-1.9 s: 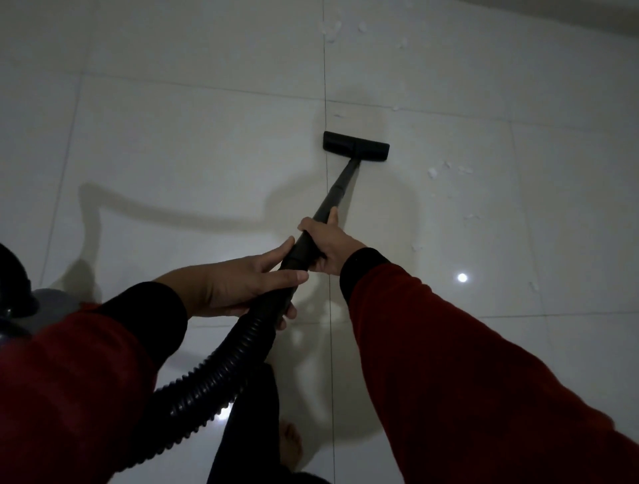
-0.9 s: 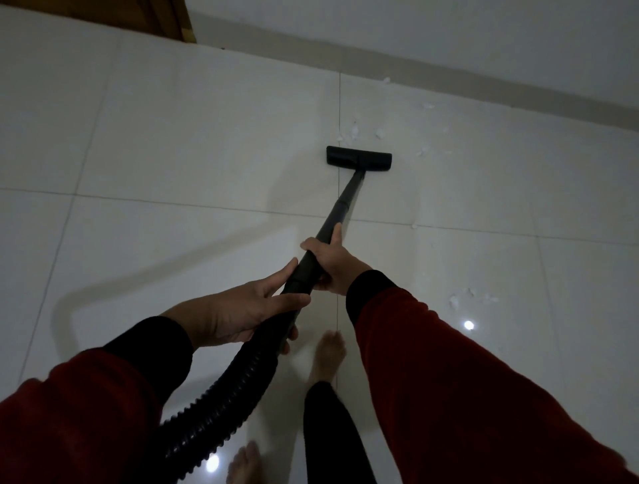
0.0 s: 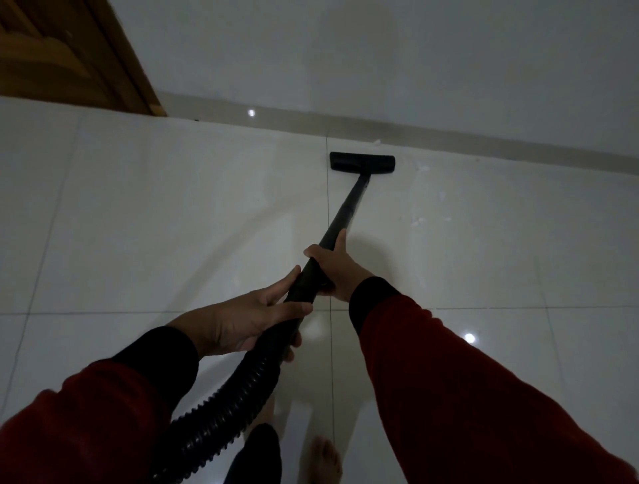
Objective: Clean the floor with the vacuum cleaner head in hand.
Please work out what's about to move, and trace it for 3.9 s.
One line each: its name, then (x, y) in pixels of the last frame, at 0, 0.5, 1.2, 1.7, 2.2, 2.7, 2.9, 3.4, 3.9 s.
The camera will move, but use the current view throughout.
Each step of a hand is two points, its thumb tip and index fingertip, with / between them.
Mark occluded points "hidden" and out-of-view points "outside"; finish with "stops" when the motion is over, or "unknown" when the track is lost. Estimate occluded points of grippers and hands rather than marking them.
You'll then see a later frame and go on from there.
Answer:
black vacuum wand with hose and floor head: (309, 281) (314, 233) (407, 272) (417, 344) (417, 452) outside outside outside outside
left hand: (312, 305)/(301, 262) (317, 243)/(310, 212) (433, 289)/(411, 255) (452, 389)/(422, 327) outside/(425, 442) outside outside outside outside
right hand: (303, 251)/(342, 229) (312, 209)/(348, 194) (399, 248)/(424, 226) (407, 307)/(432, 279) (406, 403)/(434, 362) outside/(458, 444) outside/(465, 482) outside outside

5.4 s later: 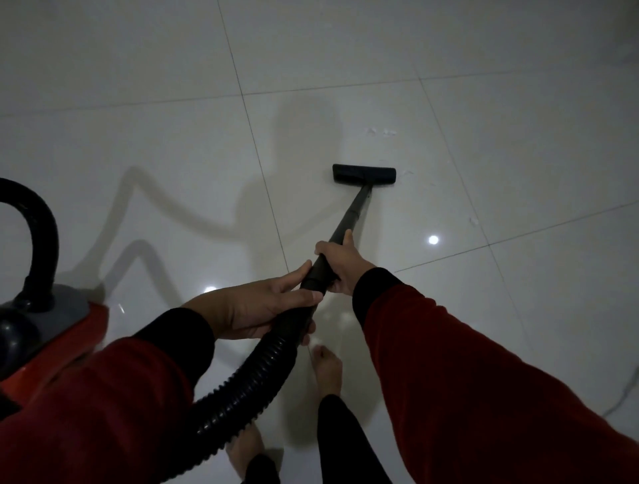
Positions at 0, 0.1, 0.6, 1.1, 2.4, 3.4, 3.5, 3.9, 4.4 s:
black vacuum wand with hose and floor head: (318, 275) (322, 283) (282, 336) (300, 365) (352, 154) (298, 2) outside outside outside
left hand: (323, 294)/(317, 257) (326, 305)/(318, 266) (273, 381)/(292, 338) (293, 412)/(311, 360) (371, 144)/(353, 133) outside outside outside outside
right hand: (315, 252)/(348, 230) (317, 259)/(350, 238) (283, 306)/(325, 282) (300, 333)/(343, 309) (343, 142)/(366, 132) outside outside outside outside

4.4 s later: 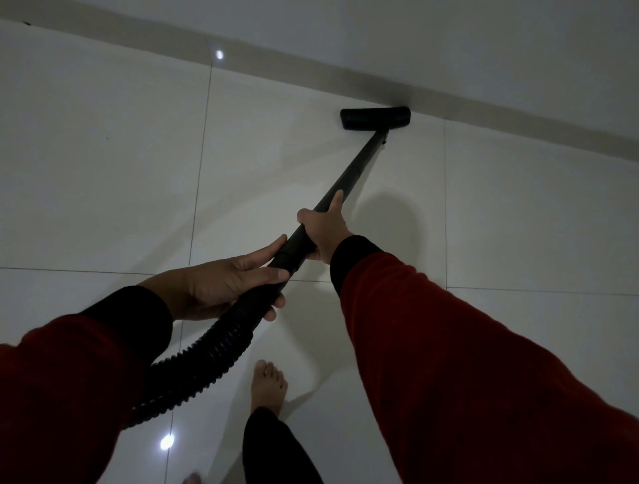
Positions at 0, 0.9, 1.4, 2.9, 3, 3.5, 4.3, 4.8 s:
black vacuum wand with hose and floor head: (297, 248) (309, 429) outside outside outside outside outside outside
left hand: (291, 282)/(296, 232) outside/(313, 433) outside outside outside outside outside outside
right hand: (298, 218)/(338, 194) (318, 384)/(365, 347) (323, 476)/(371, 427) outside outside outside outside outside

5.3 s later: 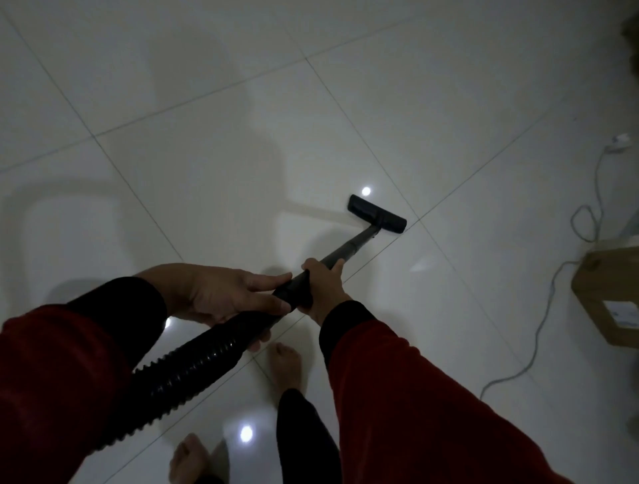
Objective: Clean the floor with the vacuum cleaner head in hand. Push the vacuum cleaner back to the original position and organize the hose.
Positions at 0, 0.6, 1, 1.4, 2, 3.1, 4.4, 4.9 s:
black vacuum wand with hose and floor head: (297, 289) (322, 235) (344, 220) (381, 243) (377, 282) outside outside outside
left hand: (293, 305)/(305, 277) (327, 242)/(326, 220) (352, 226)/(345, 209) (392, 247)/(389, 234) (388, 297)/(387, 275) outside unknown
right hand: (301, 269)/(339, 258) (318, 216)/(347, 203) (338, 203)/(361, 185) (377, 225)/(400, 211) (372, 264)/(399, 252) (8, 334)/(61, 268) outside outside

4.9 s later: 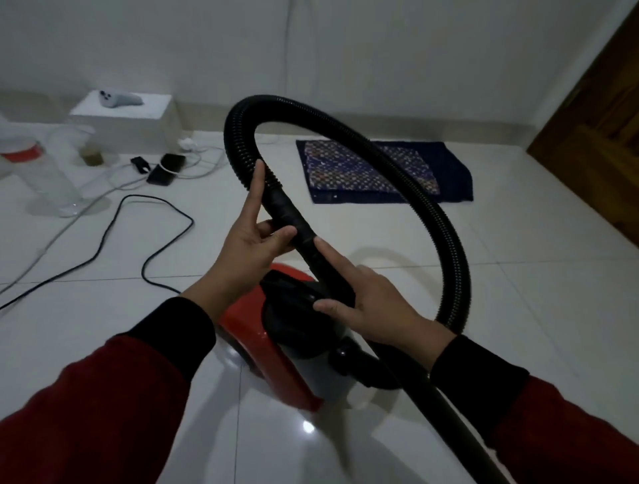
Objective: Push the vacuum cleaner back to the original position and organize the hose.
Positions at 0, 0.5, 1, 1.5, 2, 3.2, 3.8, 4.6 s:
black vacuum wand with hose and floor head: (310, 250) (265, 261) (260, 263) (263, 262) (315, 261) (382, 15) (365, 49) (358, 94)
red canister vacuum body: (292, 334) (292, 334) (292, 334) (292, 334) (295, 327) (377, 73) (368, 79) (362, 111)
left hand: (296, 226)/(263, 156) (253, 265)/(212, 223) (251, 290)/(256, 276) (264, 289)/(255, 273) (284, 280)/(265, 270) (358, 46)/(339, 61) (354, 71)/(338, 82) (356, 111)/(343, 120)
right hand: (313, 297)/(321, 232) (278, 306)/(268, 257) (279, 305)/(260, 264) (282, 305)/(266, 261) (307, 285)/(307, 228) (381, 41)/outside (369, 66)/(352, 36) (371, 109)/(358, 84)

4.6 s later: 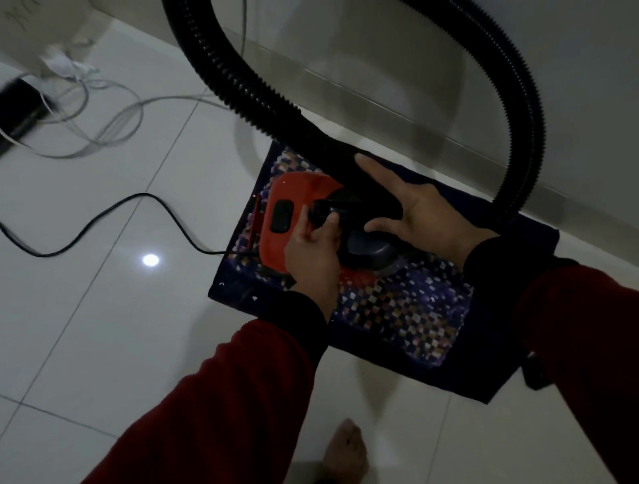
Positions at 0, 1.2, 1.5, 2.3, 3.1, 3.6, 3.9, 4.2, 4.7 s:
red canister vacuum body: (334, 228) (568, 151) stops

